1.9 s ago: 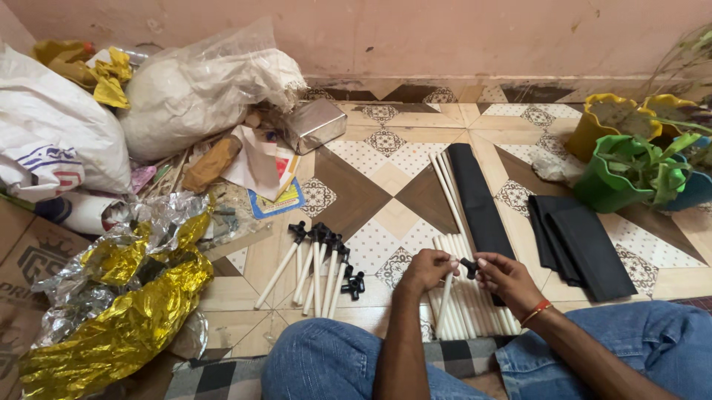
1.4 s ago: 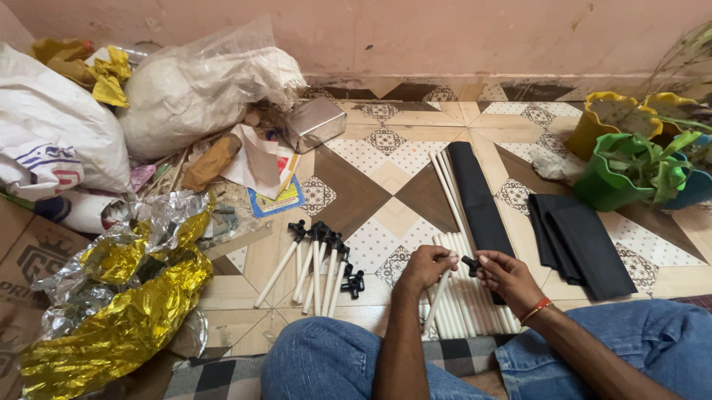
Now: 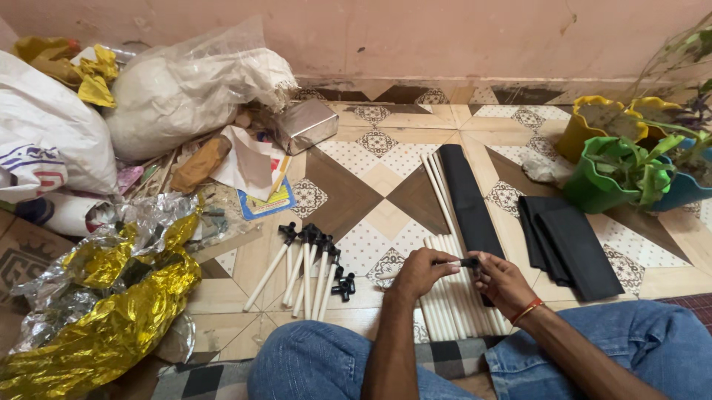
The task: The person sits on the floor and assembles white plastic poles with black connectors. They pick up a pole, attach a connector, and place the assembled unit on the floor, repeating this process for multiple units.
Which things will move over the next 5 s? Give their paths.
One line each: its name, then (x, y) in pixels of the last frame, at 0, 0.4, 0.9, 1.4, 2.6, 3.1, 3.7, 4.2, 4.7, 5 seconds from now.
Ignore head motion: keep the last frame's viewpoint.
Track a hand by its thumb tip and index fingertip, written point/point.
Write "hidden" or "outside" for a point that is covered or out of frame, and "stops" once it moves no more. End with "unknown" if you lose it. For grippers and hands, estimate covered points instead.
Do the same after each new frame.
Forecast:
white plastic pole: (427, 273) (423, 275) (420, 280) (411, 252) (416, 269) (415, 264) (413, 260) (413, 263) (426, 261) (427, 261)
black plastic connector: (469, 262) (468, 265) (469, 266) (457, 269) (474, 264) (461, 257) (462, 259) (483, 260) (480, 270) (479, 271)
left hand: (458, 272)/(455, 262) (458, 272)/(454, 265) (457, 268)/(455, 269) (473, 283)/(440, 269) (471, 268)/(447, 274) (463, 269)/(446, 266) (464, 271)/(443, 266) (452, 260)/(440, 263) (463, 269)/(458, 265) (463, 271)/(457, 267)
right hand: (484, 255)/(469, 257) (481, 256)/(466, 260) (480, 256)/(466, 261) (471, 263)/(459, 268) (486, 253)/(470, 264) (475, 260)/(468, 260) (480, 259)/(467, 257) (496, 247)/(476, 250) (486, 249)/(472, 261) (485, 250)/(472, 264)

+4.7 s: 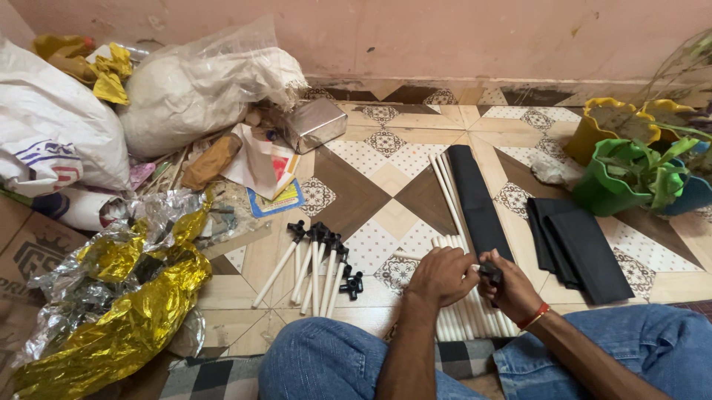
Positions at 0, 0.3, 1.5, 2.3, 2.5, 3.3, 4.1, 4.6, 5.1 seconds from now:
white plastic pole: (436, 262) (436, 262) (427, 256) (427, 259) (424, 265) (423, 262) (425, 263) (404, 264) (338, 297)
black plastic connector: (489, 272) (489, 273) (472, 275) (473, 266) (475, 275) (469, 271) (474, 270) (441, 243) (399, 250)
left hand: (473, 271)/(468, 267) (473, 273)/(467, 269) (491, 291)/(460, 271) (483, 264)/(461, 262) (469, 259)/(452, 281) (487, 285)/(444, 278) (487, 279)/(448, 277) (454, 234)/(437, 251) (351, 249)/(340, 242)
right hand: (496, 252)/(482, 264) (495, 252)/(482, 267) (485, 261)/(473, 276) (486, 260)/(477, 275) (480, 271)/(467, 274) (486, 263)/(475, 279) (488, 261)/(471, 270) stops

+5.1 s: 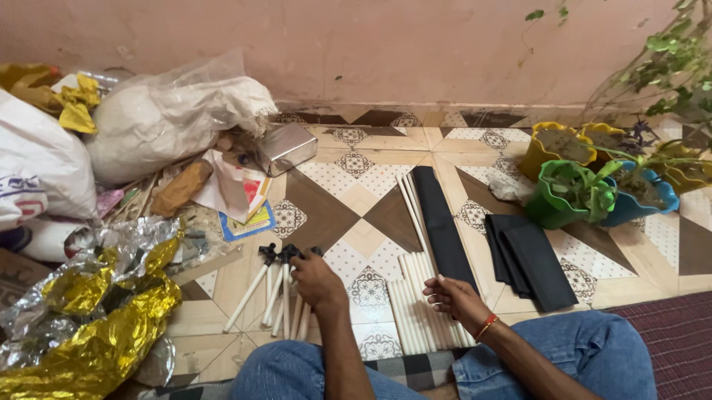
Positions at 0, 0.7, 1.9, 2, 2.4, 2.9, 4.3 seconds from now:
black plastic connector: (362, 269) (313, 279) stops
white plastic pole: (397, 317) (397, 317) (397, 317) (397, 317) (396, 313) (397, 302) (397, 297)
black plastic connector: hidden hidden (424, 288) (425, 288) (430, 283) (438, 279) (438, 272)
left hand: (318, 269)/(307, 263) (330, 284)/(326, 283) (390, 288)/(393, 282) (390, 287)/(393, 279) (408, 289)/(400, 274) (426, 280)/(425, 278) (431, 285)/(427, 278)
right hand: (442, 276)/(428, 287) (440, 280)/(427, 290) (430, 294)/(424, 287) (430, 293)/(424, 288) (439, 283)/(430, 282) (449, 273)/(433, 270) (448, 277)/(444, 269)

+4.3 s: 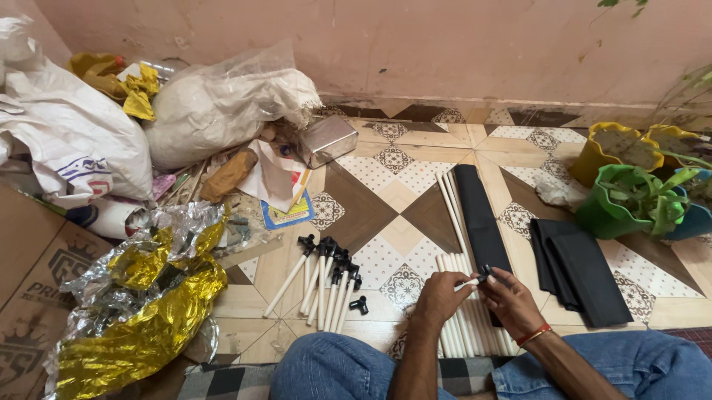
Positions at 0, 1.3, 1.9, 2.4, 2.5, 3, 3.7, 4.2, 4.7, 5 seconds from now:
white plastic pole: (439, 297) (419, 287) (342, 310) stops
black plastic connector: (485, 274) (465, 279) (402, 277) (355, 275) stops
white plastic pole: hidden hidden (438, 319) (438, 319) (438, 319) (438, 319) (438, 319) (440, 318) (447, 308) (455, 305)
black plastic connector: (359, 304) (359, 304) hidden hidden hidden (405, 288) (476, 286) (474, 287) (474, 284) (477, 277)
left hand: (476, 287)/(471, 280) (483, 284)/(447, 293) (345, 262)/(332, 267) (372, 288)/(361, 281) (375, 294)/(364, 288) (403, 280)/(399, 270) (443, 291)/(443, 272) (428, 289)/(433, 272) (452, 282)/(445, 266) (461, 272)/(455, 258)
right hand: (493, 280)/(489, 271) (482, 283)/(474, 287) (486, 283)/(471, 285) (486, 283)/(472, 285) (487, 283)/(473, 285) (485, 282)/(471, 284) (483, 286)/(473, 280) (480, 289)/(471, 281) (479, 290)/(471, 280) (483, 285)/(475, 271)

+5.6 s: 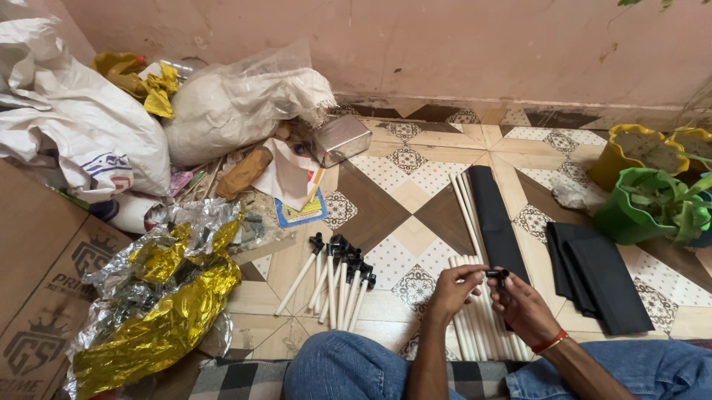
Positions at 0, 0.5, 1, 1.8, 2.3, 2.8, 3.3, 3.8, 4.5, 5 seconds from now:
white plastic pole: (458, 298) (448, 296) (441, 283) (434, 280) (349, 299) (346, 304) (340, 294) (387, 308) stops
black plastic connector: (497, 273) (495, 278) (483, 284) (471, 271) (363, 262) (375, 264) (381, 269) (389, 265) stops
white plastic pole: hidden hidden hidden hidden (458, 320) (458, 320) (458, 320) (458, 320) (465, 325) (462, 297)
black plastic connector: hidden hidden hidden hidden hidden hidden hidden (473, 284) (497, 282) (512, 280)
left hand: (481, 275)/(485, 269) (485, 282)/(482, 284) (502, 285)/(469, 293) (481, 263)/(452, 255) (367, 274)/(356, 269) (384, 286)/(371, 279) (389, 287)/(378, 280) (462, 281)/(460, 272) (456, 288)/(462, 273) (482, 280)/(485, 274)
right hand: (510, 280)/(496, 272) (508, 282)/(494, 274) (501, 289)/(484, 280) (505, 285)/(487, 283) (503, 284)/(486, 283) (505, 283)/(488, 282) (502, 283)/(486, 282) (492, 294)/(482, 278) (503, 290)/(499, 277) (525, 277)/(503, 275)

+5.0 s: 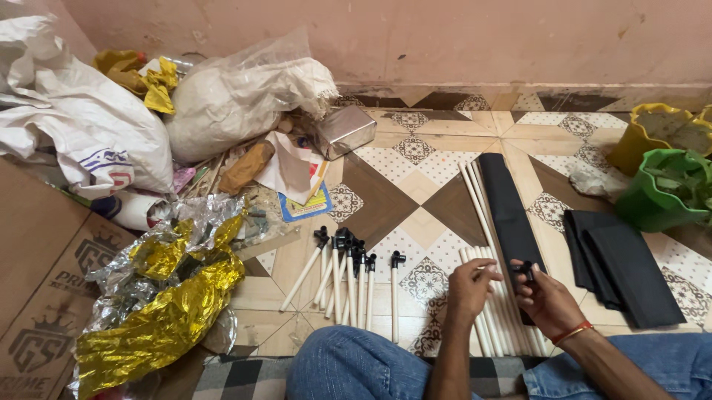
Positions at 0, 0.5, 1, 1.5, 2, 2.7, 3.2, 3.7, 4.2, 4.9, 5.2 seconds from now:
white plastic pole: (472, 289) (472, 288) (468, 283) (457, 281) (407, 295) hidden hidden (315, 298) stops
black plastic connector: (524, 270) (522, 269) (519, 272) (506, 283) (432, 251) hidden hidden (301, 274) stops
left hand: (492, 270)/(495, 265) (507, 278)/(501, 269) (504, 269)/(500, 275) (521, 294)/(499, 286) (437, 245)/(427, 258) (356, 226)/(352, 222) (333, 211)/(335, 210) (353, 231)/(352, 228) (352, 235)/(349, 229) (359, 238)/(360, 238) (355, 230)/(357, 228)
right hand: (537, 267)/(514, 266) (531, 267)/(509, 267) (531, 264)/(523, 279) (521, 270)/(505, 277) stops

